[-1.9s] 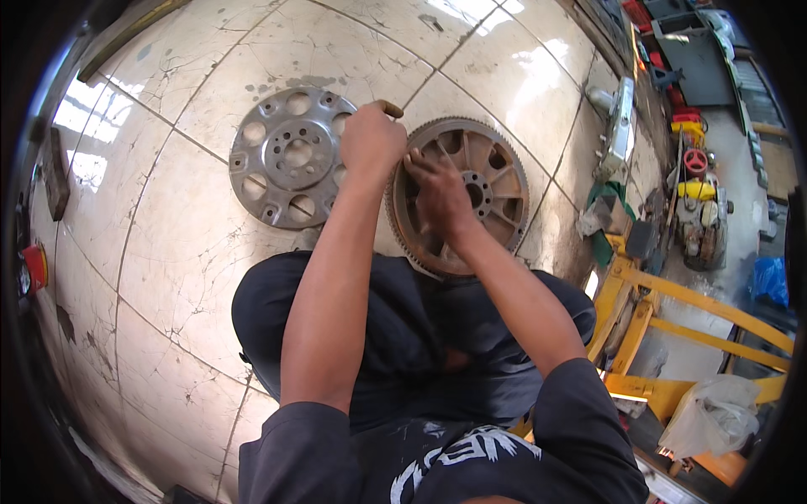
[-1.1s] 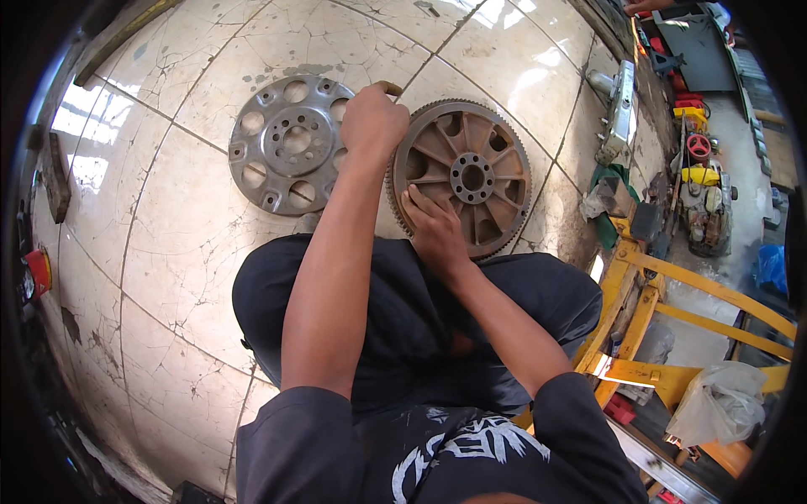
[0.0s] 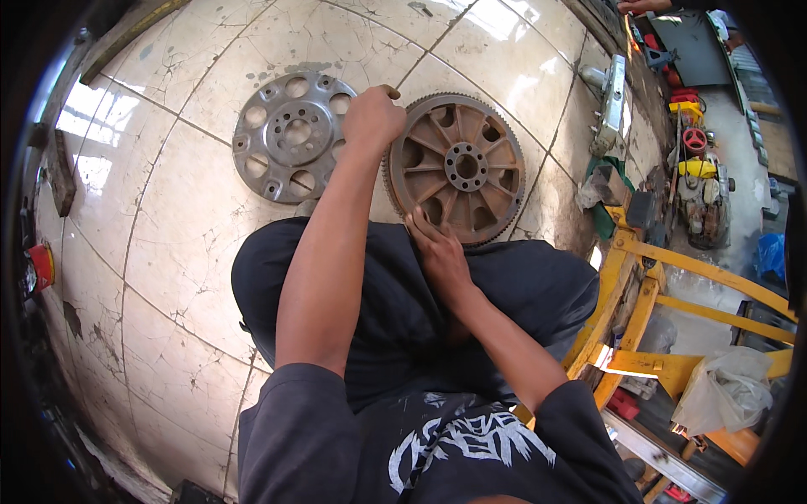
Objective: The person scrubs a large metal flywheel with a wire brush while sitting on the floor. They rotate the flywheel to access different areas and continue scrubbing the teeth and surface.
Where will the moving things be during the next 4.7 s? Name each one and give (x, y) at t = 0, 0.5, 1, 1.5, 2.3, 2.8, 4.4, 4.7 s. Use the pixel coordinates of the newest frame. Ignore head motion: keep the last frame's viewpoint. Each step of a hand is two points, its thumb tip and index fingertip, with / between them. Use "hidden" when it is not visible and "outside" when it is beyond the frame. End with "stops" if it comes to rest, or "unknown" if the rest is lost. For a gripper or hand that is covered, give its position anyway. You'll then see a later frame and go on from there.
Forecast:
small folded piece of brown sandpaper: (414, 215) (405, 201) (405, 197) (419, 220) (404, 194) (411, 210) (413, 212) (402, 180)
right hand: (424, 241)/(410, 215) (419, 229)/(403, 200) (416, 229)/(401, 197) (432, 250)/(414, 221) (420, 225)/(402, 195) (426, 237)/(409, 210) (426, 230)/(409, 203) (419, 210)/(402, 181)

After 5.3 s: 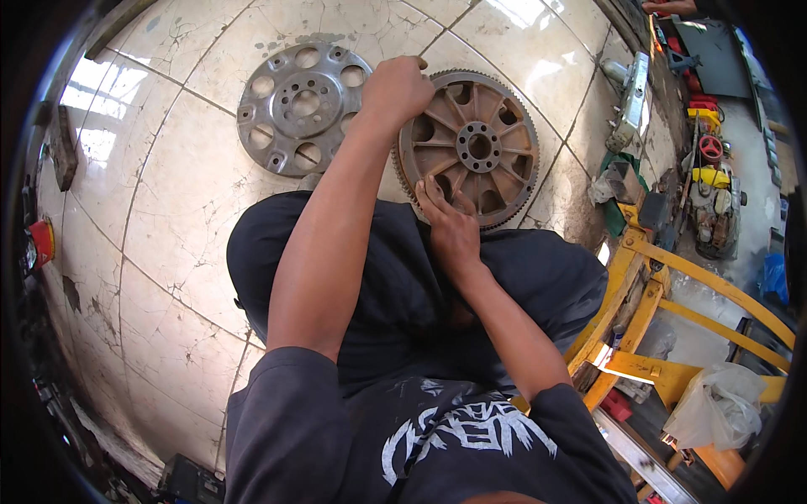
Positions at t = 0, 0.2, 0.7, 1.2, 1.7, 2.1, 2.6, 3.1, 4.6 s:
small folded piece of brown sandpaper: (424, 185) (413, 153) (415, 163) (418, 176) (423, 189) (422, 189) (419, 179) (412, 149) (416, 166)
left hand: (424, 79)/(417, 66) (432, 83)/(426, 71) (448, 74)/(438, 56) (436, 78)/(426, 59) (438, 83)/(427, 64) (435, 81)/(424, 62) (442, 76)/(431, 57) (439, 76)/(440, 57) (416, 59)/(421, 39)
right hand: (436, 213)/(422, 184) (427, 183)/(410, 151) (427, 195)/(414, 164) (431, 206)/(418, 171) (434, 218)/(423, 189) (436, 219)/(421, 187) (434, 209)/(417, 178) (423, 182)/(408, 148) (429, 194)/(414, 158)

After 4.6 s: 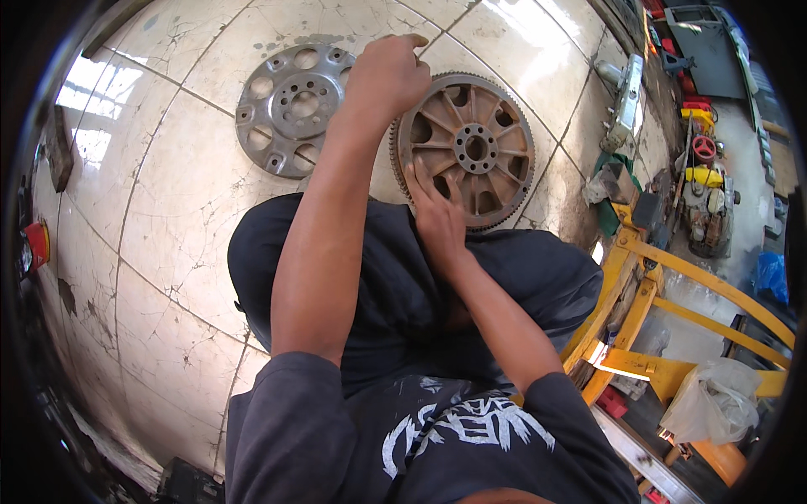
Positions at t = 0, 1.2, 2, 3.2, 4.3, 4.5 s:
small folded piece of brown sandpaper: (412, 168) (406, 152) (443, 114) (442, 120) (455, 127) (460, 128)
left hand: (413, 62)/(418, 42) (419, 100)/(421, 77) (436, 126)/(432, 93) (443, 124)/(431, 107) (457, 130)/(455, 118) (461, 135)/(462, 123)
right hand: (425, 196)/(409, 160) (418, 188)/(404, 155) (466, 150)/(456, 117) (448, 137)/(451, 130) stops

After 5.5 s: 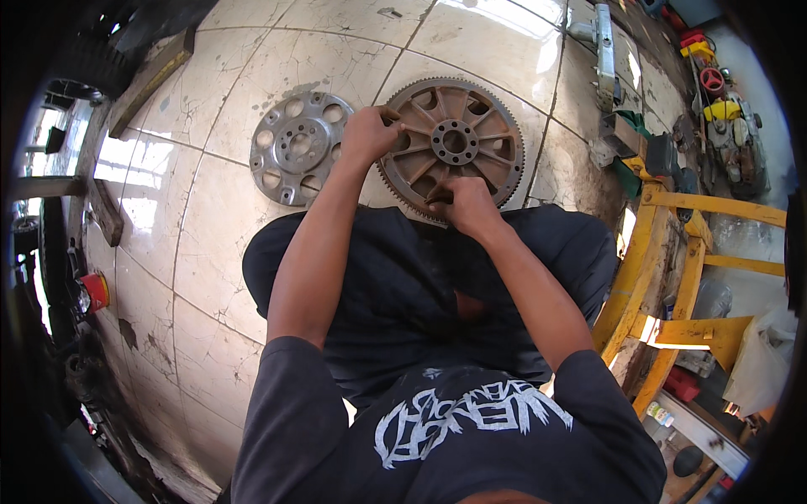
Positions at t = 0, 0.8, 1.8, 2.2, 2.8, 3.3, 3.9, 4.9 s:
small folded piece of brown sandpaper: (438, 197) (439, 202) (425, 200) (421, 196) (434, 207) (441, 207) (422, 197) (413, 192)
left hand: (402, 126)/(395, 118) (394, 135)/(378, 127) (396, 136)/(379, 127) (395, 137)/(377, 131) (396, 134)/(377, 134) (380, 136)/(374, 134) stops
right hand: (434, 208)/(432, 194) (434, 209)/(437, 197) (424, 204)/(425, 195) (422, 203)/(422, 192) (433, 208)/(435, 199) (439, 209)/(440, 200) (422, 200)/(423, 193) (413, 195)/(415, 186)

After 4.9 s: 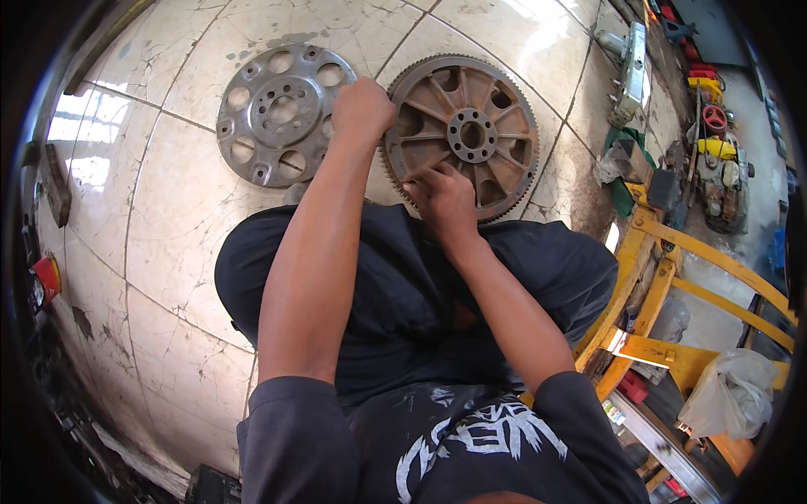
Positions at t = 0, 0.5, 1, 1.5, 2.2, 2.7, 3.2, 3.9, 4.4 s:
small folded piece of brown sandpaper: (412, 183) (412, 177) (426, 189) (441, 208) (411, 179) (412, 186) (457, 199) (454, 207) (445, 200)
right hand: (411, 186)/(415, 176) (409, 181)/(414, 171) (423, 191)/(429, 181) (435, 208)/(444, 198) (405, 184)/(413, 171) (415, 190)/(413, 181) (455, 206)/(459, 194) (453, 211)/(455, 202) (445, 205)/(448, 196)

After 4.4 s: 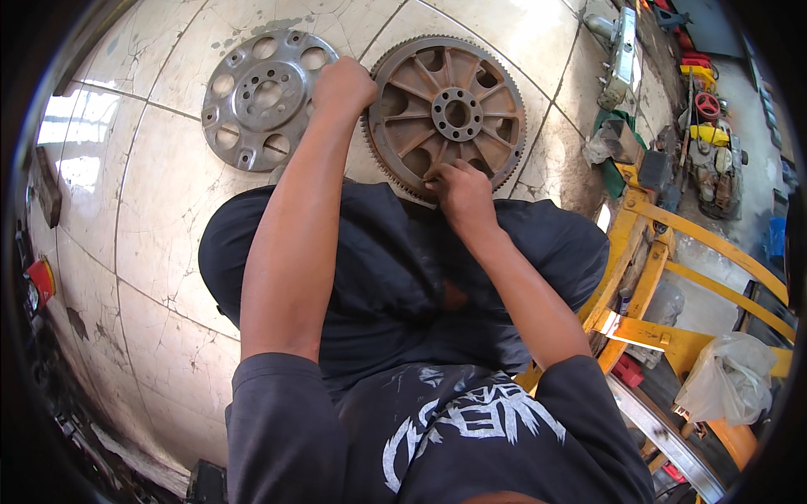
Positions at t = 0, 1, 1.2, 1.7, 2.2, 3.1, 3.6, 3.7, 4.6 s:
small folded piece of brown sandpaper: (432, 180) (413, 183) (437, 193) (418, 168) (396, 123) (380, 102) (397, 84) (386, 115) (391, 88)
left hand: (366, 88)/(353, 81) (361, 92)/(355, 87) (364, 94)/(358, 89) (362, 92)/(357, 87) (356, 92)/(357, 84) (339, 76)/(345, 63) (347, 77)/(355, 58) (344, 76)/(351, 56) (357, 78)/(355, 68)
right hand: (433, 185)/(436, 176) (413, 184)/(416, 175) (431, 196)/(435, 186) (411, 169)/(415, 160) (394, 125)/(396, 113) (380, 97)/(377, 88) (392, 90)/(392, 83) (387, 111)/(385, 104) (380, 102)/(381, 93)

